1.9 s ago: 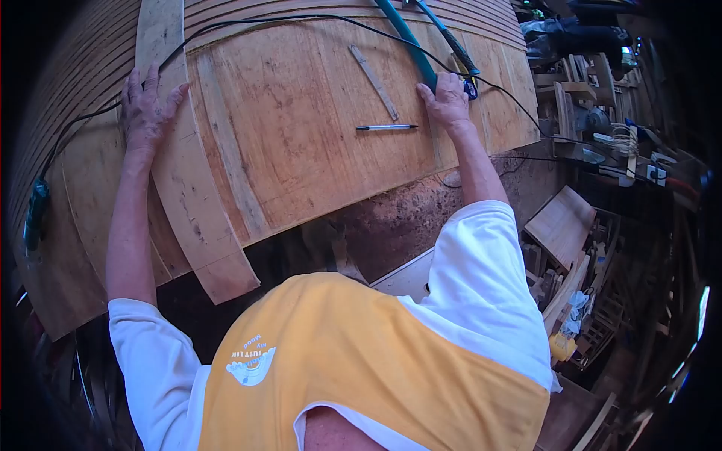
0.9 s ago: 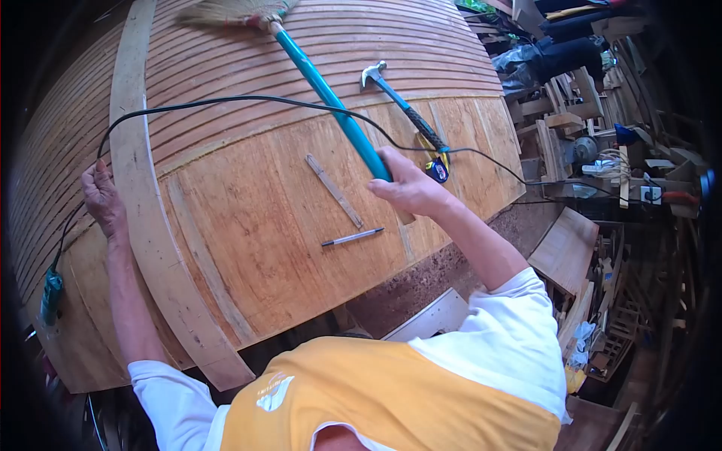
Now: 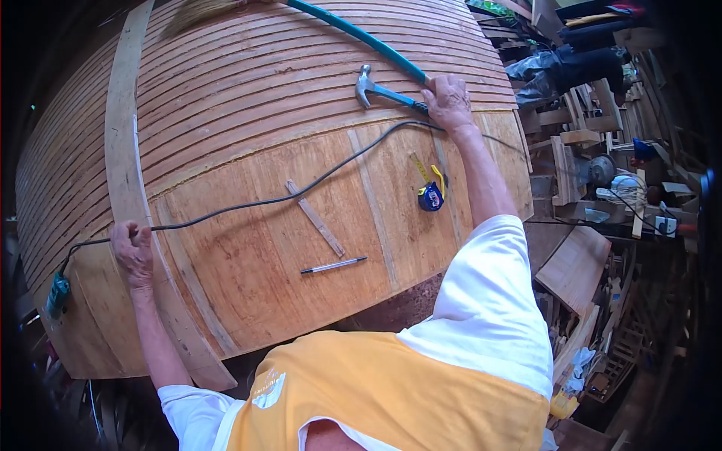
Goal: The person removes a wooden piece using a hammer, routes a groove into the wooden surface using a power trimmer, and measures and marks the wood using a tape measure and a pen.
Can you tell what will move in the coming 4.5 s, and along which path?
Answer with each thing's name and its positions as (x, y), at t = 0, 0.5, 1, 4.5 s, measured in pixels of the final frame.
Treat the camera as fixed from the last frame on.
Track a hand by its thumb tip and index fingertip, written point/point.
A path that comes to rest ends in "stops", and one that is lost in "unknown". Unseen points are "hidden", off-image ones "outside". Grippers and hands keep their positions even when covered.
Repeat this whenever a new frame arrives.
straw broom with teal handle: (318, 12) (301, 10) (95, 50) hidden
claw hammer with blue handle: (394, 96) (394, 96) (394, 96) (184, 377)
black power cord: (288, 197) (199, 196) (148, 212) (154, 317)
left hand: (145, 222)/(135, 229) (141, 220)/(135, 226) (144, 222)/(133, 228) (137, 277)/(107, 264)
right hand: (422, 92)/(432, 83) (403, 76)/(411, 67) (187, 104)/(189, 94) (204, 382)/(209, 375)

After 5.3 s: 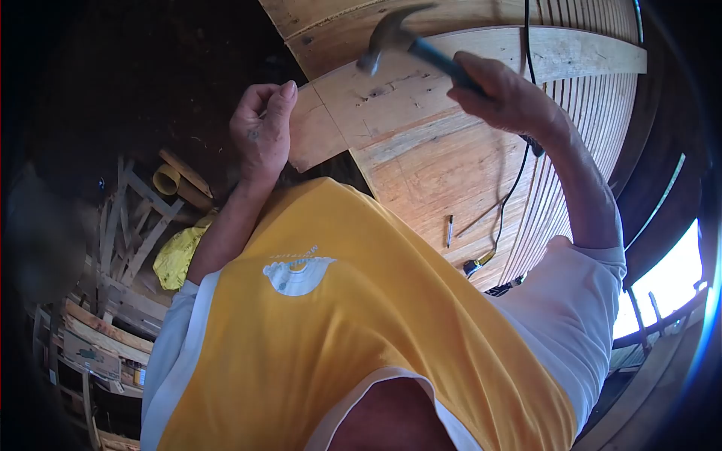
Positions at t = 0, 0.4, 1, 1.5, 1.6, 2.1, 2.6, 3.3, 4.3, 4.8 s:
claw hammer with blue handle: (434, 56) (429, 68) (454, 140) (435, 162) (421, 159) (475, 250) (470, 258) stops
thin flat wooden stick: (481, 216) (481, 216) (481, 216) (481, 216) (481, 216) (481, 216) (485, 199) (396, 151) (450, 164) (477, 223)
left hand: (290, 86)/(287, 94) (289, 84)/(285, 83) (294, 85)/(293, 83) (297, 92)/(301, 90) (297, 93)/(302, 88) (290, 80)/(291, 79) (283, 79)/(287, 79) (288, 92)/(294, 86) (292, 100)/(297, 89) unknown
right hand: (449, 102)/(467, 94) (452, 94)/(465, 85) (431, 164)/(434, 170) (420, 190)/(430, 204) (409, 184)/(416, 198) (463, 253)/(459, 259) (473, 220)/(478, 221) (409, 187)/(415, 189) (450, 203)/(454, 206) (480, 206)/(491, 209)

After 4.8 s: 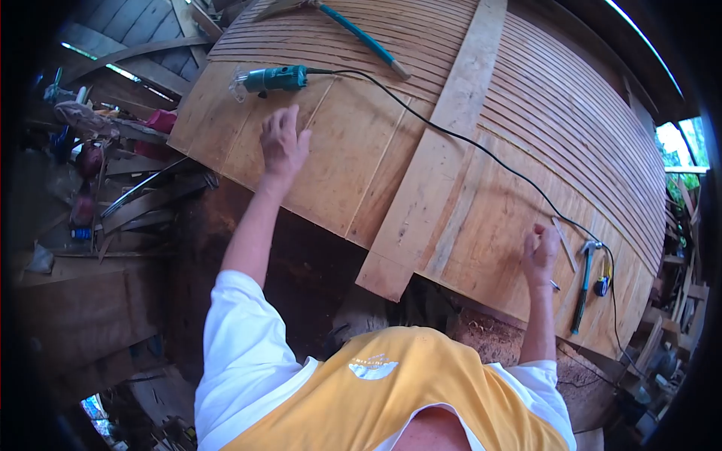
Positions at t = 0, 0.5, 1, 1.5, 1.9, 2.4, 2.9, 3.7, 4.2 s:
teal power trimmer: (271, 80) (274, 78) (280, 98) (464, 270) (531, 312) (487, 324) (469, 301) (451, 309) (439, 287)
black power cord: (474, 143) (474, 143) (485, 219) (545, 422) (653, 322) (583, 386) (579, 395) (495, 420) outside
left hand: (305, 131)/(295, 106) (272, 87)/(284, 63) (292, 101)/(290, 75) (467, 273)/(497, 252) (514, 322)/(538, 289) (462, 335)/(490, 306) (440, 302)/(471, 278) (449, 317)/(479, 294) (449, 334)/(451, 318)
right hand: (532, 236)/(538, 230) (406, 247)/(408, 239) (328, 198)/(333, 175) (427, 310)/(506, 246) (546, 312)/(553, 285) (458, 324)/(488, 312) (431, 293)/(460, 283) (423, 293)/(450, 289) (424, 318)/(457, 312)

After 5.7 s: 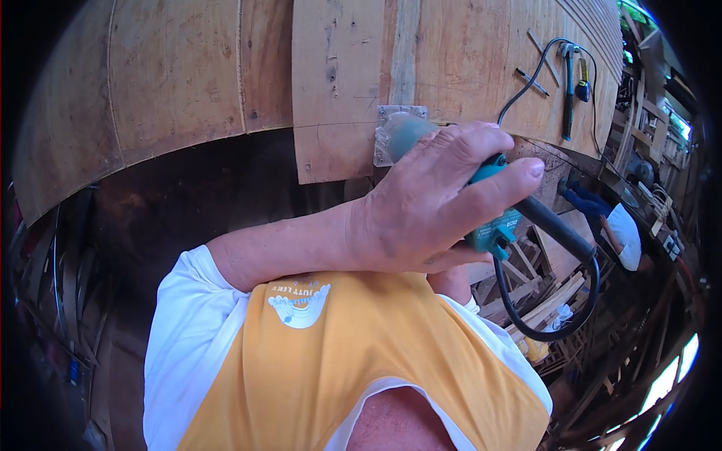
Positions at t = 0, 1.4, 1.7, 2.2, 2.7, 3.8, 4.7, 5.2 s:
teal power trimmer: (457, 180) (446, 163) (460, 183) (446, 171) (521, 186) (492, 239) (487, 198) (451, 162)
black power cord: (558, 335) (548, 344) (553, 347) (553, 347) (626, 266) (559, 198) (552, 168) (490, 161)
left hand: (490, 231)/(541, 189) (474, 180)/(507, 166) (423, 185)/(448, 124) (366, 181)/(367, 120) (400, 140)/(365, 51) (473, 197)/(503, 196) (481, 175)/(473, 145) (439, 149)/(426, 104)
right hand: (419, 191)/(464, 154) (419, 168)/(468, 120) (408, 170)/(459, 120) (402, 175)/(458, 121) (512, 210)/(530, 152) (482, 231)/(513, 223) (470, 180)/(513, 210) (444, 173)/(481, 188)

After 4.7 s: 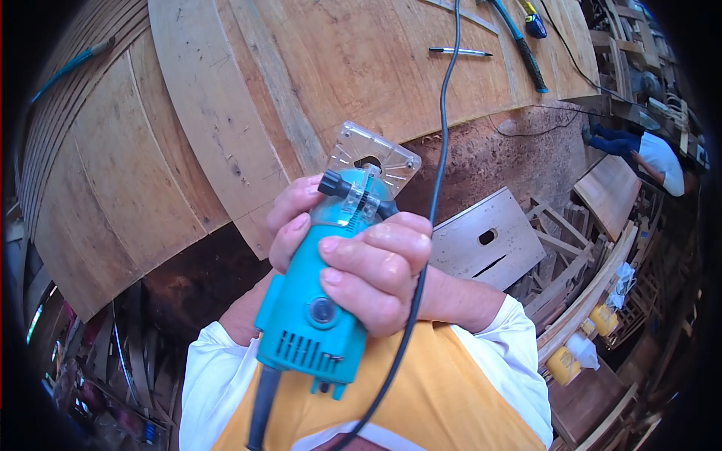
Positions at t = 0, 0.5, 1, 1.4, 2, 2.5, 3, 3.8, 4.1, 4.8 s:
teal power trimmer: (333, 259) (303, 231) (295, 208) (298, 267) (359, 238) (354, 214) (339, 234) (352, 229) (356, 226) (353, 217)
black power cord: (440, 175) (386, 191) (333, 167) (402, 210) (314, 128) (317, 134) (307, 140) (350, 110) (359, 106) (364, 100)
left hand: (347, 226)/(291, 217) (305, 214)/(264, 187) (296, 220)/(260, 192) (317, 208)/(283, 176) (385, 237)/(336, 205) (363, 212)/(324, 189) (336, 235)/(290, 209) (330, 218)/(300, 182) (329, 216)/(299, 181) (320, 209)/(295, 178)
right hand: (319, 244)/(328, 278) (280, 252)/(283, 269) (267, 295)/(262, 237) (301, 294)/(293, 258) (331, 297)/(365, 182) (317, 274)/(402, 136) (305, 268)/(343, 171) (301, 266)/(315, 225) (314, 260)/(332, 200) (305, 251)/(324, 191)

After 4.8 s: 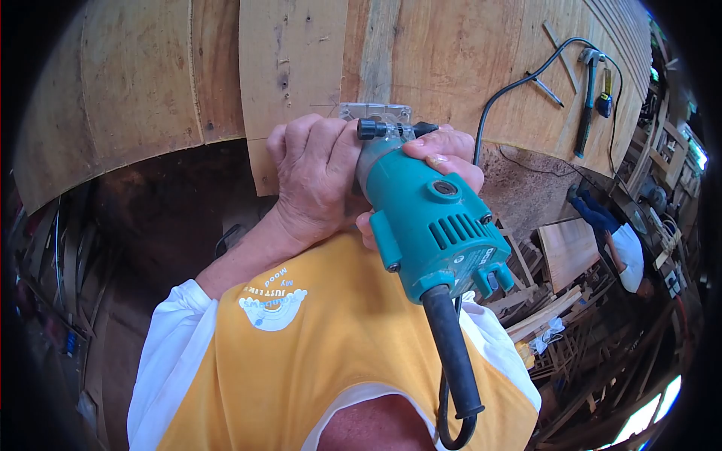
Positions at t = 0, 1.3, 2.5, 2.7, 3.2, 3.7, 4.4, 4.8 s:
teal power trimmer: (417, 203) (420, 193) (421, 191) (422, 189) (424, 182) (427, 170) (423, 154) (424, 144)
black power cord: (494, 98) (504, 91) (504, 91) (508, 86) (511, 83) (513, 82) (525, 75) (531, 75)
left hand: (362, 168)/(356, 124) (355, 146)/(366, 108) (359, 141)/(365, 110) (362, 154)/(363, 109) (356, 145)/(359, 100) (366, 145)/(361, 90) (361, 123)/(356, 80) (371, 126)/(358, 71)
right hand: (346, 217)/(434, 175) (376, 177)/(439, 147) (362, 195)/(439, 143) (395, 157)/(433, 143) (400, 148)/(436, 133) (400, 140)/(439, 119) (400, 120)/(434, 102) (401, 111)/(437, 96)

